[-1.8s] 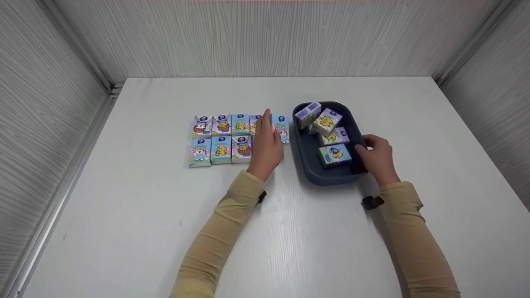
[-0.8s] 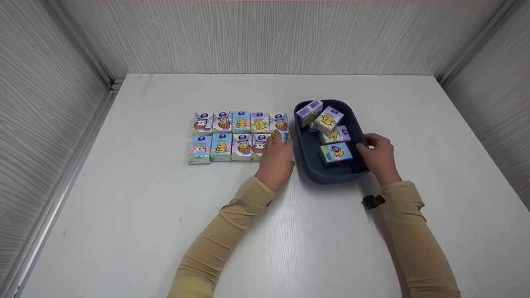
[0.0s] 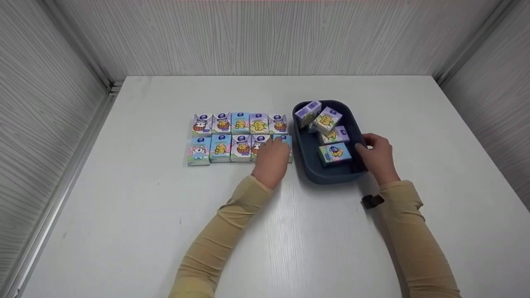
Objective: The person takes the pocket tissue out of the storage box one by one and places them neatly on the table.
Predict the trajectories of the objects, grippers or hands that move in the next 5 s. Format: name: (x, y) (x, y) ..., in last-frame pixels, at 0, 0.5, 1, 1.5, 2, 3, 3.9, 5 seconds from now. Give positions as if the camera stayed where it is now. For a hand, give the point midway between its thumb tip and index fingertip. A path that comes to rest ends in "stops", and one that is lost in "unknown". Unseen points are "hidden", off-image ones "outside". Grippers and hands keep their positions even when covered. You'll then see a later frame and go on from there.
purple tissue pack with yellow chick: (307, 113) (307, 113) (307, 113) (309, 109) (311, 111) (305, 108) (276, 157) (250, 188)
left hand: (280, 148) (282, 146) (301, 123) (308, 113) (304, 109) (299, 106) (266, 151) (249, 186)

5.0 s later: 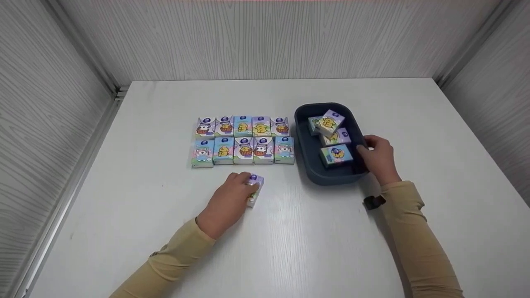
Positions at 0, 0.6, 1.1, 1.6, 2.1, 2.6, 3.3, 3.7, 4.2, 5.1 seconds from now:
purple tissue pack with yellow chick: (253, 190) (219, 183) (199, 177) (198, 172) stops
left hand: (252, 187) (222, 187) (203, 180) (201, 175) (202, 174) (275, 165) (332, 152) (337, 155) (336, 153) (340, 143)

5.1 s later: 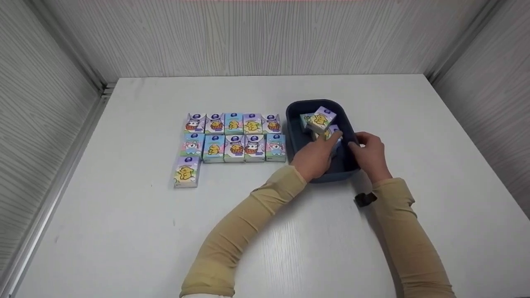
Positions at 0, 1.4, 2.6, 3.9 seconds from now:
blue tissue pack with yellow chick: (333, 147) (325, 134) (269, 167) (235, 183)
left hand: (332, 140) (319, 126) (263, 160) (235, 190)

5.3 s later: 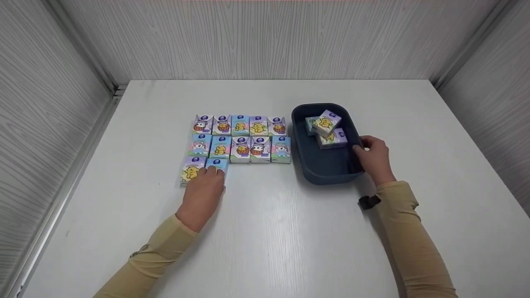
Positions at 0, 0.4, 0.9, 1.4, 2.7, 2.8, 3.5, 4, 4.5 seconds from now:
purple tissue pack with yellow chick: (326, 123) (326, 123) (326, 123) (326, 123) (326, 124) (327, 124) (325, 120) (303, 119) (280, 146)
left hand: (219, 179) (225, 177) (271, 155) (315, 134) (325, 130) (324, 129) (320, 121) (300, 120) (277, 149)

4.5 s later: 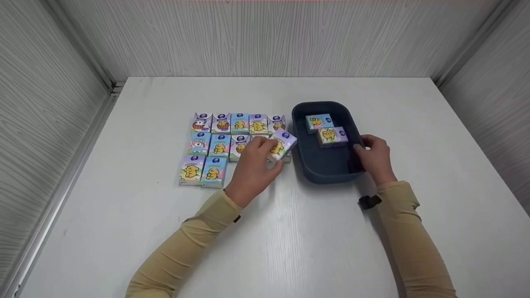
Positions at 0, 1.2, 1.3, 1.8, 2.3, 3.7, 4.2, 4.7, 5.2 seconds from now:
purple tissue pack with yellow chick: (280, 145) (257, 183) (256, 182) (244, 174) (241, 174) (237, 172) stops
purple tissue pack with yellow chick: (332, 136) (332, 136) (332, 136) (332, 136) (332, 136) (332, 136) (332, 137) (334, 144) (336, 150)
left hand: (277, 148) (255, 191) (254, 189) (241, 180) (234, 184) (323, 143) (331, 149) stops

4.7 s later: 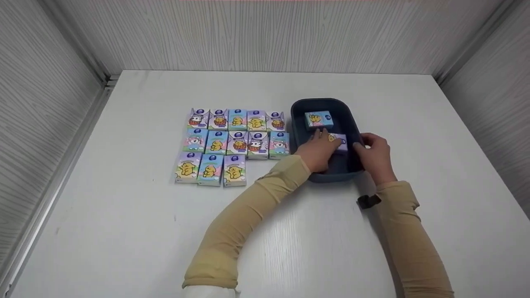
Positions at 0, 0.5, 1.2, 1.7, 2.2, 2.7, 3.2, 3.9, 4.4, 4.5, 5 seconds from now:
purple tissue pack with yellow chick: (334, 142) (335, 148) (339, 131) (322, 128) (284, 148) (265, 177) (258, 179) (256, 170) (255, 168) stops
left hand: (330, 148) (332, 149) (333, 133) (317, 132) (282, 150) (271, 177) (260, 185) (255, 180) (274, 161) (282, 154) (312, 139)

